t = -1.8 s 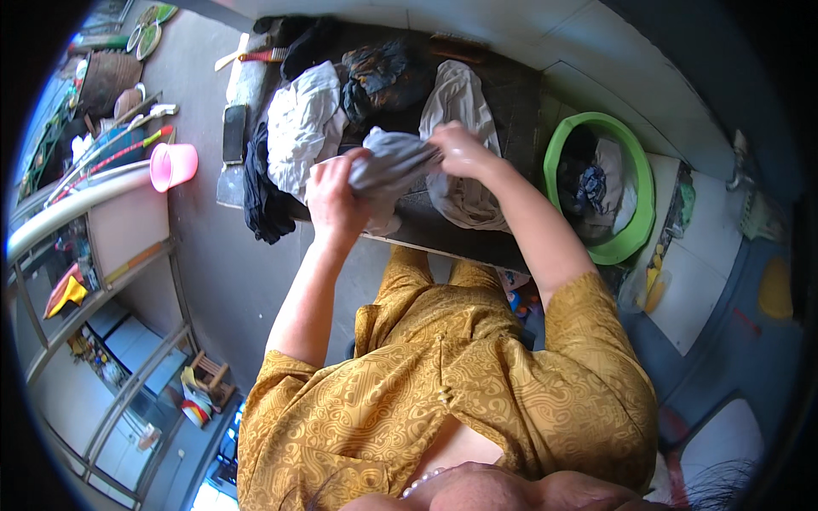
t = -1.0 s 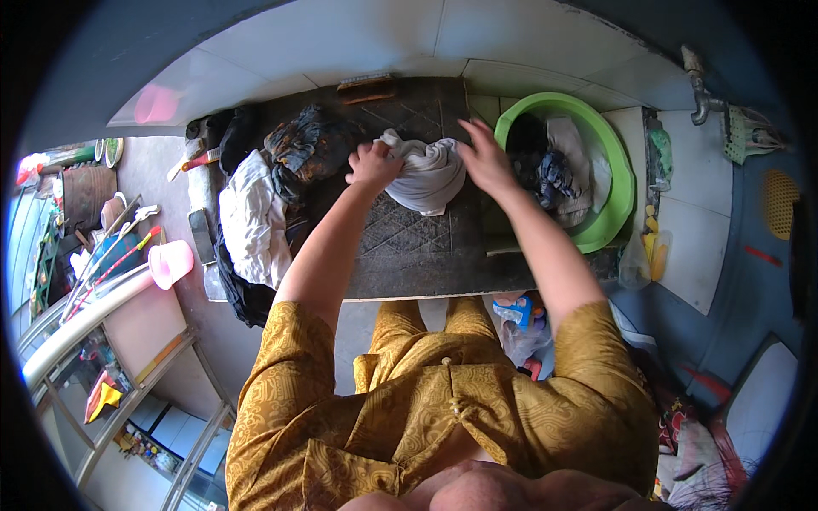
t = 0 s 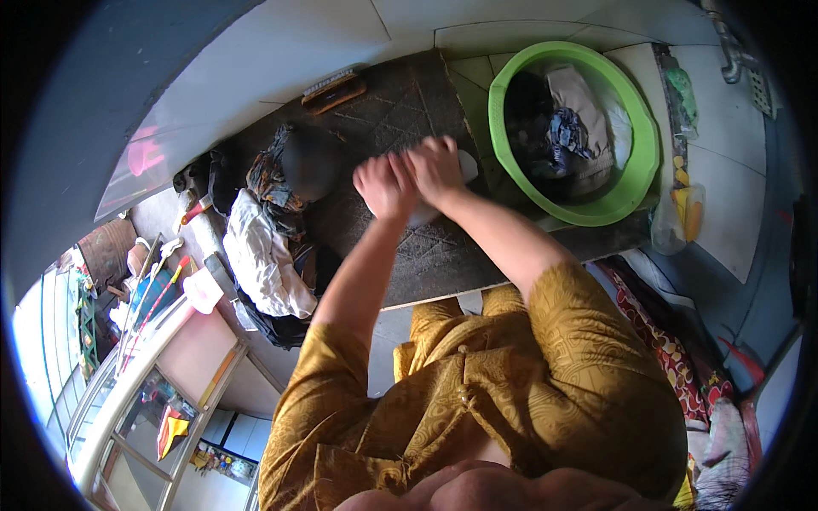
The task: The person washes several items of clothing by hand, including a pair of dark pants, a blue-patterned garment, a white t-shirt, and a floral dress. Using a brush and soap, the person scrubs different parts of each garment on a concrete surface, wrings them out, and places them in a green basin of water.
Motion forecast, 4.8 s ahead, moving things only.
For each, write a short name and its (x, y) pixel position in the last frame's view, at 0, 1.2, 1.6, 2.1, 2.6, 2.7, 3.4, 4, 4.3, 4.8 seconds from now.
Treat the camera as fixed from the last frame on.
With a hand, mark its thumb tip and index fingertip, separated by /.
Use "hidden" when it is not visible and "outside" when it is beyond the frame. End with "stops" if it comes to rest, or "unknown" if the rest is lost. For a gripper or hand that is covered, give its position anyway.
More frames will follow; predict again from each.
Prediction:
light grey garment: (424, 198) (408, 192) (403, 186) (403, 188) (403, 187) (405, 184) (387, 193) (405, 188) (426, 222) (563, 88)
left hand: (400, 166)/(395, 169) (382, 150)/(375, 149) (378, 135)/(373, 140) (385, 139)/(379, 141) (378, 137)/(374, 140) (381, 147)/(374, 144) (395, 205)/(391, 194) (400, 192)/(384, 179) (373, 202)/(365, 199) (558, 136)/(559, 107)
right hand: (406, 168)/(408, 163) (393, 150)/(397, 140) (390, 137)/(394, 133) (390, 147)/(392, 139) (388, 143)/(396, 135) (391, 147)/(408, 123) (392, 192)/(397, 189) (373, 146)/(393, 148) (461, 205)/(464, 180) (575, 108)/(585, 82)

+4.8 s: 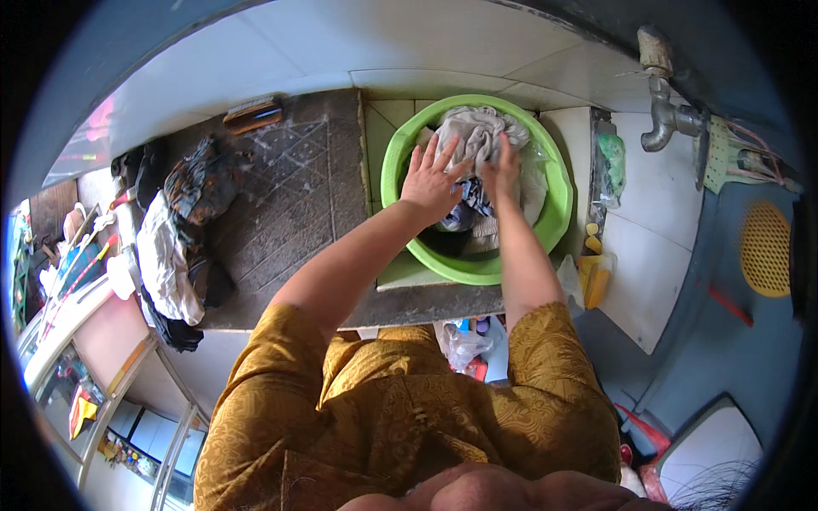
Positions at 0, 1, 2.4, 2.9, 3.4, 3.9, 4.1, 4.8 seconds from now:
light grey garment: (478, 141) (379, 206) (315, 223) (312, 222) (315, 223) (312, 225) (316, 196) (323, 200)
left hand: (457, 190)/(466, 160) (370, 145)/(394, 149) (306, 195)/(301, 187) (313, 232)/(309, 223) (320, 233)/(313, 217) (314, 236)/(306, 225) (303, 162)/(296, 161) (314, 192)/(305, 178)
right hand: (491, 162)/(507, 137) (396, 184)/(372, 187) (316, 204)/(317, 190) (315, 231)/(314, 221) (322, 228)/(322, 217) (315, 233)/(315, 223) (313, 158)/(319, 150) (315, 188)/(328, 170)

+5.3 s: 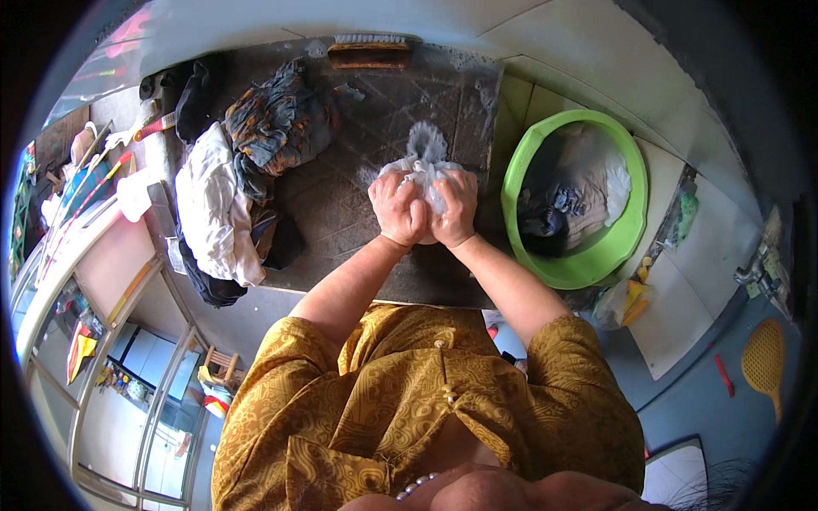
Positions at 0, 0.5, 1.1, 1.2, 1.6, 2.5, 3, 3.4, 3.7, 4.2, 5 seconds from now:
light grey garment: (423, 185) (430, 191) (570, 187) (572, 176) (550, 150) (458, 166) (425, 146) (427, 159) (430, 165) (430, 168) (432, 212)
left hand: (420, 200)/(417, 188) (417, 164)/(414, 161) (551, 179)/(548, 176) (554, 179)/(565, 167) (524, 179)/(527, 159) (426, 125)/(458, 128) (397, 138)/(399, 127) (425, 140)/(413, 137) (418, 140)/(405, 129) (425, 125)/(409, 119) (426, 232)/(426, 218)
right hand: (423, 197)/(438, 186) (422, 147)/(427, 142) (615, 205)/(623, 193) (577, 189)/(609, 173) (538, 169)/(554, 153) (482, 228)/(495, 183) (448, 122)/(452, 102) (427, 149)/(434, 144) (425, 143)/(437, 129) (434, 129)/(445, 122) (425, 238)/(438, 222)

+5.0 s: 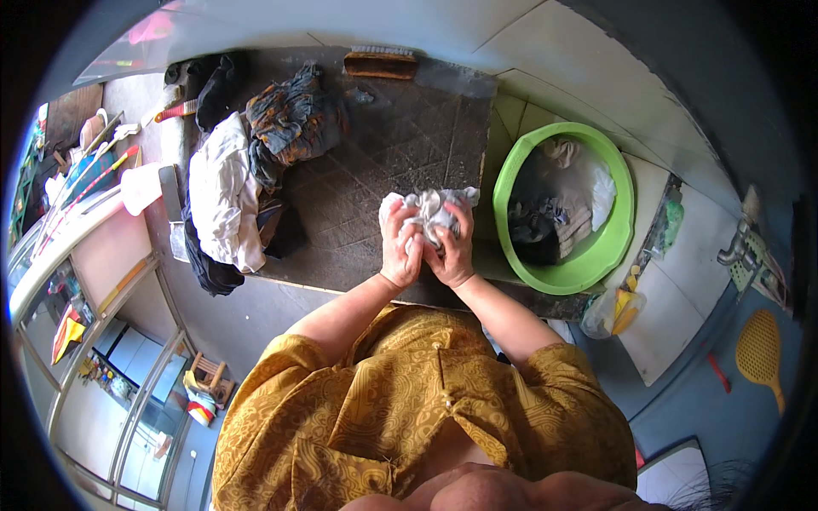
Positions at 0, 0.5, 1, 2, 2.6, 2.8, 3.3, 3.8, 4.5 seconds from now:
light grey garment: (428, 215) (430, 204) (529, 187) (575, 184) stops
blue-grey garment with orange floral print: (294, 120) (294, 120) (305, 113) (341, 170) (333, 229) (297, 216) (341, 208) (361, 222) (218, 305)
wooden scrubbing brush: (380, 64) (380, 64) (380, 64) (364, 104) (324, 161) (457, 114) (475, 193) (473, 266) (611, 257)
left hand: (422, 231)/(423, 219) (425, 179)/(423, 180) (310, 123)/(288, 111) (383, 249)/(395, 209) (343, 260)/(333, 251) (296, 302)/(289, 293) (334, 296)/(334, 289) (327, 259)/(312, 226) (118, 347)/(108, 323)
right hand: (421, 236)/(434, 222) (429, 174)/(435, 174) (565, 188)/(566, 185) (357, 107)/(373, 67) (326, 187)/(334, 138) (431, 139)/(438, 72) (466, 186)/(469, 162) (481, 285)/(467, 249) (581, 257)/(615, 217)

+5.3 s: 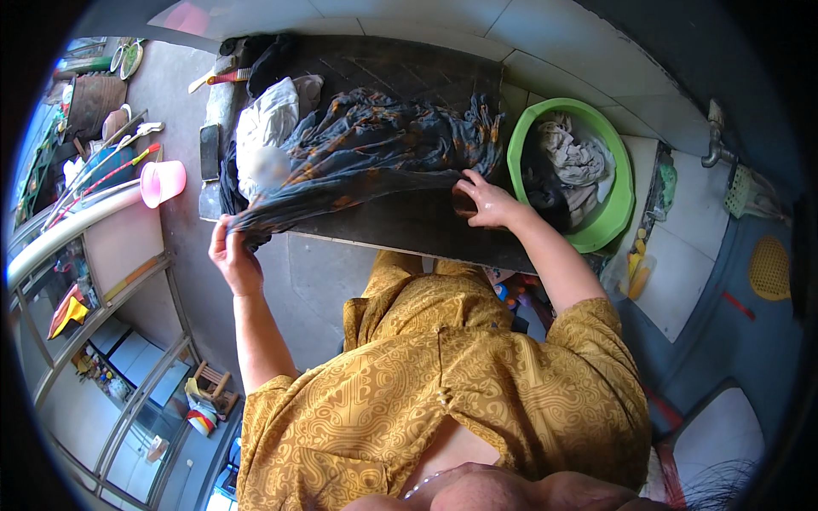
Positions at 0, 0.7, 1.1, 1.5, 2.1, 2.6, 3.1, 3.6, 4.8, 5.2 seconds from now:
blue-grey garment with orange floral print: (371, 151) (301, 179) (418, 122) (388, 196) (391, 125) (326, 111) (419, 147) (403, 147) (367, 146) (369, 147)
wooden scrubbing brush: (465, 202) (495, 173) (500, 216) (652, 190) (769, 231) (756, 164) (538, 191) (375, 135) (467, 227) (489, 201)
left hand: (237, 225)/(238, 220) (101, 73)/outside unknown
right hand: (472, 219)/(458, 188) (488, 186)/(472, 127) (489, 227)/(478, 181) (644, 191)/(652, 117) (766, 219)/(775, 135) unknown

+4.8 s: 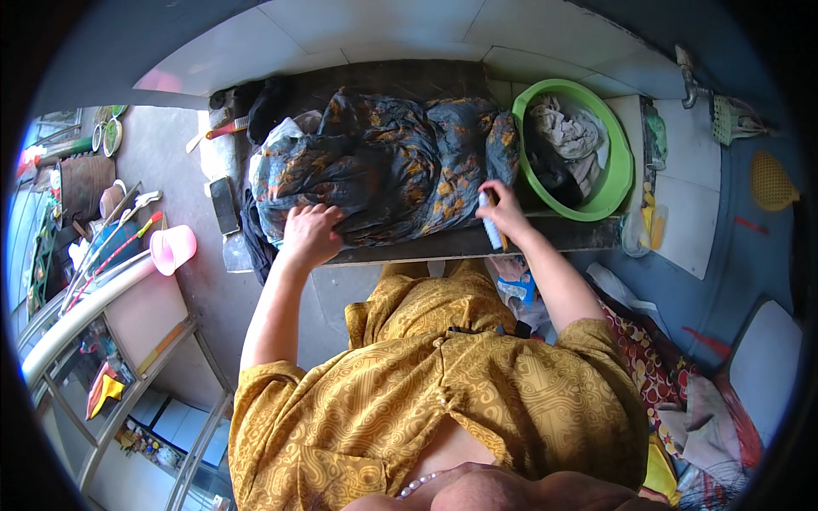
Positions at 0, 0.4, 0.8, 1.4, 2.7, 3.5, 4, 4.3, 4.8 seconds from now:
blue-grey garment with orange floral print: (383, 166) (384, 167) (397, 165) (402, 162) (376, 129) (373, 168) (372, 180) (368, 192) (380, 186)
wooden scrubbing brush: (492, 221) (507, 192) (525, 248) (559, 235) (518, 111) (524, 193) (433, 134) (454, 132) (458, 121)
left hand: (332, 236)/(339, 217) (349, 185)/(353, 181) (311, 229)/(308, 226) (370, 127)/(379, 112) (339, 279)/(344, 256) (435, 231)/(442, 228) (478, 235)/(473, 212) (482, 254)/(485, 243) (485, 235)/(482, 205)
right hand: (478, 213)/(482, 190) (497, 174)/(500, 170) (508, 239)/(504, 222) (545, 235)/(528, 215) (518, 124)/(519, 105) (495, 185)/(498, 175) (429, 136)/(421, 127) (424, 109)/(424, 104) (450, 126)/(445, 99)

